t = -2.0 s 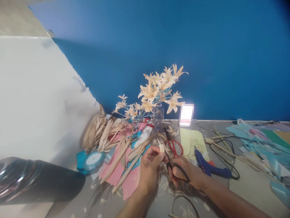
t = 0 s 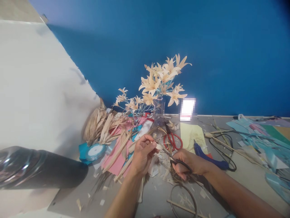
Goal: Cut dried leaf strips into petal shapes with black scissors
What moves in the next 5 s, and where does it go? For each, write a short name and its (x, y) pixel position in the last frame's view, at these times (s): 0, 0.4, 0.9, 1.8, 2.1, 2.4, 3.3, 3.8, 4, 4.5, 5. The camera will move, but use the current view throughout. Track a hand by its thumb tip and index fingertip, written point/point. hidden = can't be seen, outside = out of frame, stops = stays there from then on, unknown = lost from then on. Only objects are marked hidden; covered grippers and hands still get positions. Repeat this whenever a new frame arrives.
black-handled scissors: (173, 159) (172, 159) (174, 146) (182, 142) (178, 148) (171, 155) (171, 156) (176, 147) (179, 144) (174, 147) (170, 156)
small dried leaf petal piece: (159, 147) (158, 147) (163, 143) (168, 147) (165, 147) (161, 144) (160, 145) (162, 145) (166, 148) (165, 148) (157, 143)
left hand: (156, 143)/(152, 142) (156, 143)/(151, 141) (160, 144)/(157, 141) (174, 153)/(171, 152) (169, 149)/(166, 152) (163, 147)/(161, 149) (161, 149)/(159, 152) (165, 149)/(162, 149) (170, 152)/(166, 152) (162, 146)/(159, 149) (156, 143)/(153, 146)
right hand: (174, 169)/(183, 176) (172, 169)/(183, 176) (172, 155)/(171, 157) (172, 148)/(174, 147) (168, 153)/(172, 151) (170, 164)/(173, 166) (169, 168)/(177, 172) (169, 157)/(171, 154) (168, 154)/(171, 149) (171, 154)/(170, 157) (168, 168)/(173, 171)

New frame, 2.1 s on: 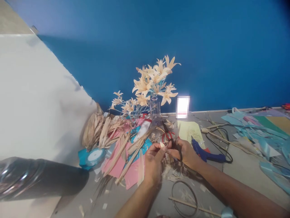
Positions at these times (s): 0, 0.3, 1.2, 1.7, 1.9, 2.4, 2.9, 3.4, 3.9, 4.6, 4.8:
black-handled scissors: (175, 145) (169, 153) (170, 155) (173, 145) (176, 142) (171, 145) (168, 154) (168, 155) (174, 142) (171, 143) (165, 153)
small dried leaf petal piece: (163, 146) (158, 143) (157, 145) (159, 144) (163, 147) (163, 147) (155, 143) (154, 143) (161, 145) (160, 142) (157, 141)
left hand: (166, 147)/(163, 150) (161, 146)/(159, 148) (159, 148)/(157, 151) (163, 147)/(160, 148) (168, 150)/(164, 151) (160, 145)/(157, 148) (153, 142)/(151, 145) (153, 142)/(151, 146) (159, 145)/(156, 147) (162, 146)/(160, 149) (159, 144)/(157, 148)
right hand: (166, 152)/(170, 150) (168, 162)/(172, 164) (168, 166)/(176, 169) (167, 155)/(169, 152) (166, 153)/(169, 147) (168, 152)/(169, 155) (166, 165)/(172, 168) (166, 164)/(174, 168) (165, 152)/(168, 148) (169, 146)/(169, 154) (164, 157)/(169, 169)

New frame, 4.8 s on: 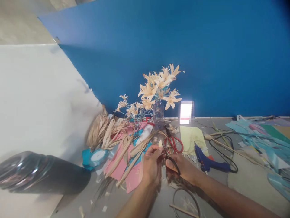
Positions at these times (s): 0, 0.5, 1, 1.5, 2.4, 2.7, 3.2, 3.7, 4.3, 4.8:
black-handled scissors: (168, 157) (168, 157) (168, 158) (168, 158) (177, 147) (183, 144) (182, 147) (181, 147) (186, 138) (170, 158)
small dried leaf petal piece: (160, 144) (161, 145) (161, 145) (161, 145) (166, 151) (169, 151) (167, 153) (165, 151) (167, 149) (158, 145)
left hand: (162, 147)/(160, 151) (162, 147)/(160, 151) (162, 148)/(159, 151) (162, 148)/(160, 151) (165, 152)/(162, 154) (173, 157)/(169, 155) (172, 155)/(169, 157) (173, 154)/(171, 157) (171, 153)/(167, 153) (162, 149)/(159, 151)
right hand: (167, 161)/(171, 174) (165, 163)/(173, 175) (166, 163)/(172, 174) (166, 162)/(171, 174) (170, 152)/(170, 155) (172, 151)/(174, 148) (171, 157)/(173, 153) (170, 154)/(173, 150) (177, 144)/(178, 144) (170, 166)/(172, 169)

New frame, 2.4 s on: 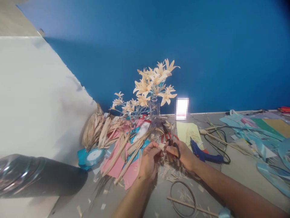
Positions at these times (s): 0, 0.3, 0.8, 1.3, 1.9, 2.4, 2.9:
black-handled scissors: (173, 142) (179, 140) (178, 142) (177, 142) (181, 133) (166, 153) (166, 154)
small dried leaf petal piece: (162, 147) (165, 146) (164, 149) (162, 147) (163, 145) (154, 142) (155, 141)
left hand: (161, 148)/(159, 150) (169, 152)/(165, 150) (168, 150)/(165, 153) (169, 149)/(167, 153) (167, 148)/(163, 149) (158, 145)/(155, 148) (158, 145)/(156, 149)
right hand: (166, 148)/(166, 150) (168, 147)/(170, 144) (167, 152)/(169, 149) (166, 150)/(170, 146) (172, 140)/(174, 139) (166, 161)/(168, 164) (163, 163)/(169, 165)

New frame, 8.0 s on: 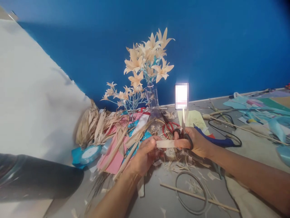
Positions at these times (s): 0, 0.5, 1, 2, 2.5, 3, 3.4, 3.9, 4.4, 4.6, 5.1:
black-handled scissors: (184, 132) (182, 133) (181, 126) (171, 149) (177, 137) (179, 137) (180, 136) (182, 133) (183, 133) (182, 140) (178, 129)
pale rectangular dried leaf strip: (166, 144) (166, 149) (162, 132) (159, 133) (166, 147) (166, 149) (168, 151) (170, 151) (170, 153) (170, 151) (172, 146)
left hand: (156, 139)/(161, 142) (155, 140)/(163, 145) (158, 139)/(156, 141) (156, 139)/(152, 142) (167, 148)/(163, 150) (171, 152)/(169, 151) (169, 154)/(169, 152) (169, 155)/(168, 156) (168, 157)/(165, 158) (170, 154)/(166, 155) (166, 155)/(170, 158)
right hand: (174, 145)/(177, 141) (175, 147)/(177, 144) (176, 131)/(173, 133) (167, 162)/(180, 166) (170, 152)/(170, 144) (171, 151)/(174, 145) (172, 151)/(172, 146) (178, 145)/(178, 147) (179, 148)/(177, 145) (174, 156)/(170, 147) (177, 130)/(173, 139)

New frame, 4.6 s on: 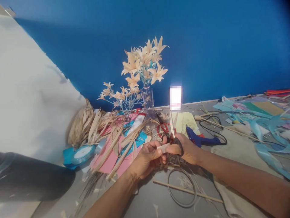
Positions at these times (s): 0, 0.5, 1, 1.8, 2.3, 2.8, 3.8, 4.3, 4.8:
black-handled scissors: (174, 137) (171, 128) (174, 132) (174, 132) (173, 133) (174, 131) (173, 135) (173, 136) (176, 135)
left hand: (163, 150)/(160, 152) (160, 153)/(163, 154) (163, 147)/(162, 149) (165, 151)/(162, 154) (165, 152)/(161, 156) (163, 151)/(160, 154) (162, 148)/(160, 152) (165, 152)/(161, 156) (157, 143)/(160, 150)
right hand: (166, 152)/(164, 145) (170, 129)/(167, 138) (166, 144)/(166, 139) (173, 144)/(168, 142) (171, 143)/(169, 144) (173, 141)/(170, 143) (168, 150)/(168, 149) (168, 149)/(167, 146) (166, 144)/(165, 140)

